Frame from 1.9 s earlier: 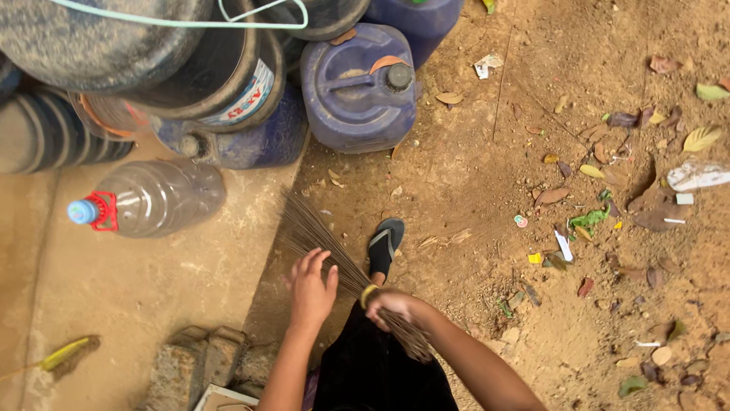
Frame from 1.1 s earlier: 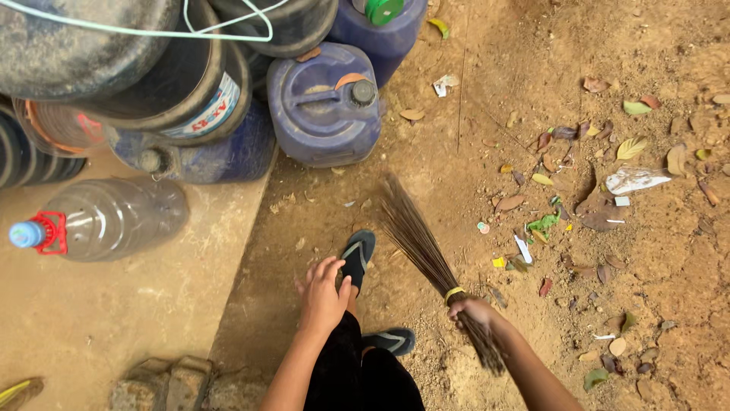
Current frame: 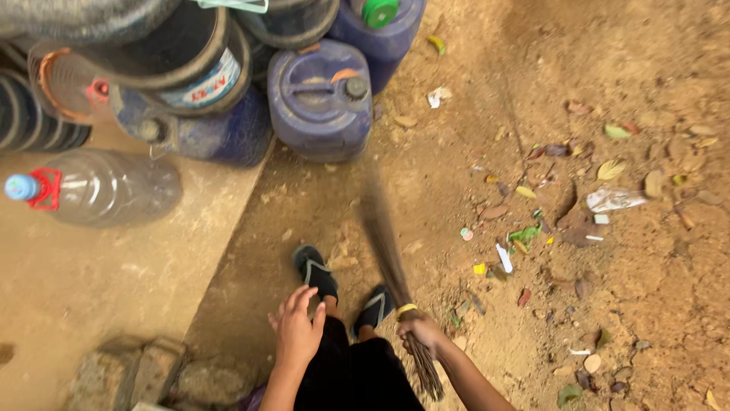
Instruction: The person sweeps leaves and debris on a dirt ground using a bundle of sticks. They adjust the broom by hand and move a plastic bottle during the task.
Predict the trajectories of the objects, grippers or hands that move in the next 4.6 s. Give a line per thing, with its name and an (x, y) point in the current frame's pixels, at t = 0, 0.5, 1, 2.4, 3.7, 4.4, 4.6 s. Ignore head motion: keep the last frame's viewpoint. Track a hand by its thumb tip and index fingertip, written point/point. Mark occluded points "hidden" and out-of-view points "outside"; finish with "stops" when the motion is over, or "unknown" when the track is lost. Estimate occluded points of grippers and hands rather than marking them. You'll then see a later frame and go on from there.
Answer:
stick broom with yellow band: (397, 285) (450, 277) (289, 255) (314, 280) (483, 236) (450, 384) (466, 300)
left hand: (323, 306)/(314, 290) (277, 332)/(267, 317) (219, 300)/(214, 283) (166, 264)/(164, 246) (324, 201)/(329, 182) (489, 231)/(499, 223) (489, 193)/(499, 189)
right hand: (402, 331)/(401, 330) (428, 327)/(435, 321) (302, 289)/(308, 290) (297, 321)/(301, 327) (448, 262)/(448, 266) (424, 354)/(422, 350) (454, 276)/(449, 271)

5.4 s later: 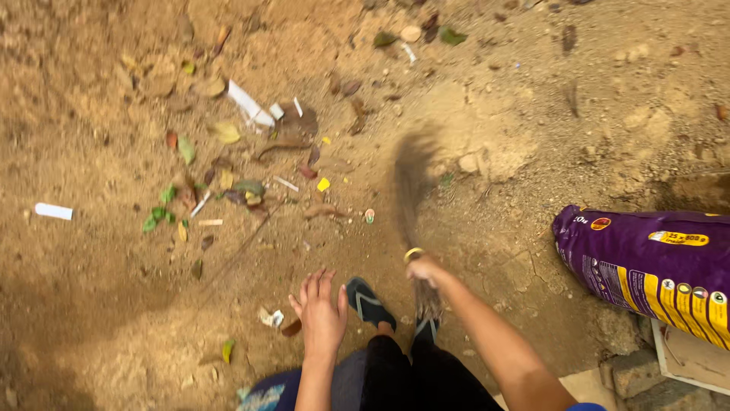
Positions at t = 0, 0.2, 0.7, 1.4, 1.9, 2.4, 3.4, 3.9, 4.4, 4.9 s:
stick broom with yellow band: (409, 223) (389, 237) (635, 188) outside outside outside outside outside outside outside
left hand: (342, 291)/(332, 274) (355, 278)/(345, 260) (470, 204)/(465, 183) outside outside outside outside outside outside outside
right hand: (414, 271)/(416, 264) (422, 287)/(420, 264) (619, 250)/(620, 236) outside outside outside outside outside outside outside

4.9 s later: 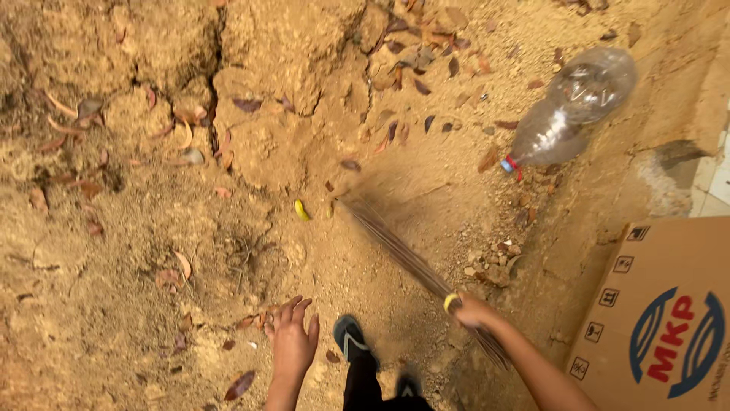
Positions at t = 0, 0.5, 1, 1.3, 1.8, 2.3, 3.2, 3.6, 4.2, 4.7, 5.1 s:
stick broom with yellow band: (422, 274) (536, 146) (523, 141) (566, 34) (506, 129) (487, 1) (482, 75) (364, 278) (428, 178) (383, 303) (410, 263)
left hand: (315, 318)/(307, 302) (369, 241)/(361, 224) (439, 129)/(429, 118) (447, 118)/(435, 107) (431, 113)/(418, 106) (420, 119)/(405, 110) (359, 178)/(343, 170) (301, 296)/(284, 288) (283, 362)/(266, 352) (284, 379)/(268, 368) (301, 374)/(286, 365)
right hand: (458, 321)/(455, 300) (529, 183)/(534, 174) (567, 168)/(553, 157) (569, 76)/(570, 78) (568, 145)/(551, 137) (500, 36)/(504, 28) (493, 123)/(503, 106) (407, 301)/(401, 274) (441, 223)/(441, 213) (448, 329)/(430, 310) (425, 315)/(424, 309)

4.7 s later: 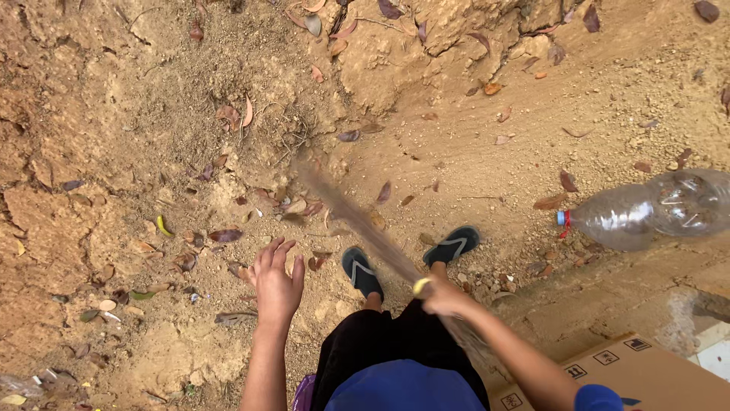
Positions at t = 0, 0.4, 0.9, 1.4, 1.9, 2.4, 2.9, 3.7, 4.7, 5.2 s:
stick broom with yellow band: (394, 257) (433, 241) (388, 227) (359, 238) (625, 101) (563, 126) (608, 119) (452, 81) (340, 52) outside
left hand: (300, 260)/(293, 244) (313, 265)/(305, 252) (284, 266)/(274, 250) (308, 257)/(298, 240) (422, 172)/(416, 156) (511, 114)/(501, 100) (510, 96)/(498, 80) (395, 179)/(376, 169) (238, 249)/(222, 240) (192, 200)/(176, 192)
right hand: (433, 310)/(426, 287) (417, 288)/(419, 283) (412, 285)/(410, 266) (415, 277)/(406, 250) (599, 147)/(602, 145) (582, 159)/(579, 151) (603, 165)/(608, 159) (468, 124)/(466, 118) (362, 108)/(364, 99) (333, 52)/(334, 41)

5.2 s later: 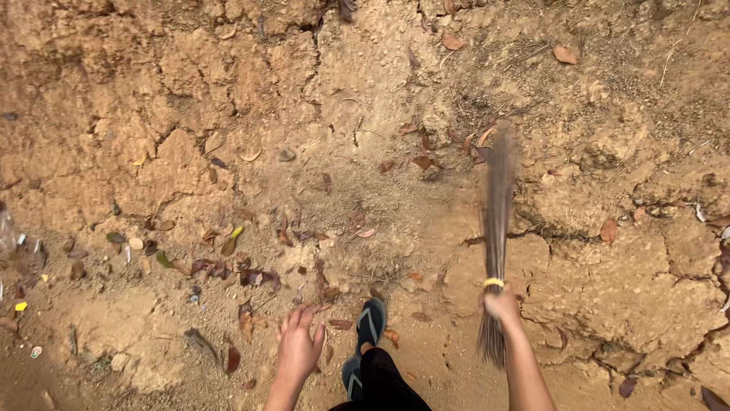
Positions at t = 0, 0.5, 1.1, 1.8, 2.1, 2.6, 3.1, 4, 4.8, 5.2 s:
stick broom with yellow band: (495, 249) (466, 230) (259, 274) (236, 327) (350, 400) (262, 391) (299, 389) outside outside outside
left hand: (324, 324)/(317, 304) (298, 271)/(293, 256) (168, 261)/(171, 249) (156, 310)/(164, 294) (174, 349)/(182, 333) (158, 376)/(167, 362) (122, 395)/(130, 379) outside/(102, 398) outside outside
right hand: (481, 298)/(486, 290) (462, 282)/(469, 268) (266, 322)/(281, 300) (217, 391)/(240, 371) outside outside (271, 410)/outside outside outside outside

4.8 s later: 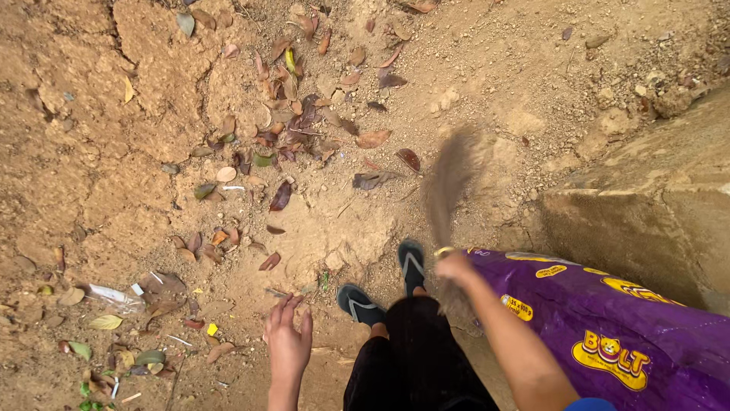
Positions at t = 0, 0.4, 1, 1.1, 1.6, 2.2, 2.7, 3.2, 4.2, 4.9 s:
stick broom with yellow band: (441, 223) (411, 253) (360, 263) (401, 220) (444, 113) (478, 81) (441, 100) (355, 107) (318, 248) (297, 298)
left hand: (307, 312)/(297, 299) (332, 293)/(324, 277) (317, 294)/(307, 279) (316, 290)/(307, 276) (351, 225)/(341, 213) (367, 176)/(355, 164) (371, 170)/(358, 158) (357, 192)/(344, 183) (292, 313)/(279, 303) (263, 357)/(249, 348)
right hand: (438, 269)/(442, 266) (451, 311)/(449, 287) (410, 310)/(405, 275) (438, 273)/(434, 251) (448, 159)/(452, 159) (494, 131)/(497, 123) (495, 133)/(480, 113) (388, 135)/(382, 122) (372, 278)/(363, 255) (346, 316)/(335, 290)

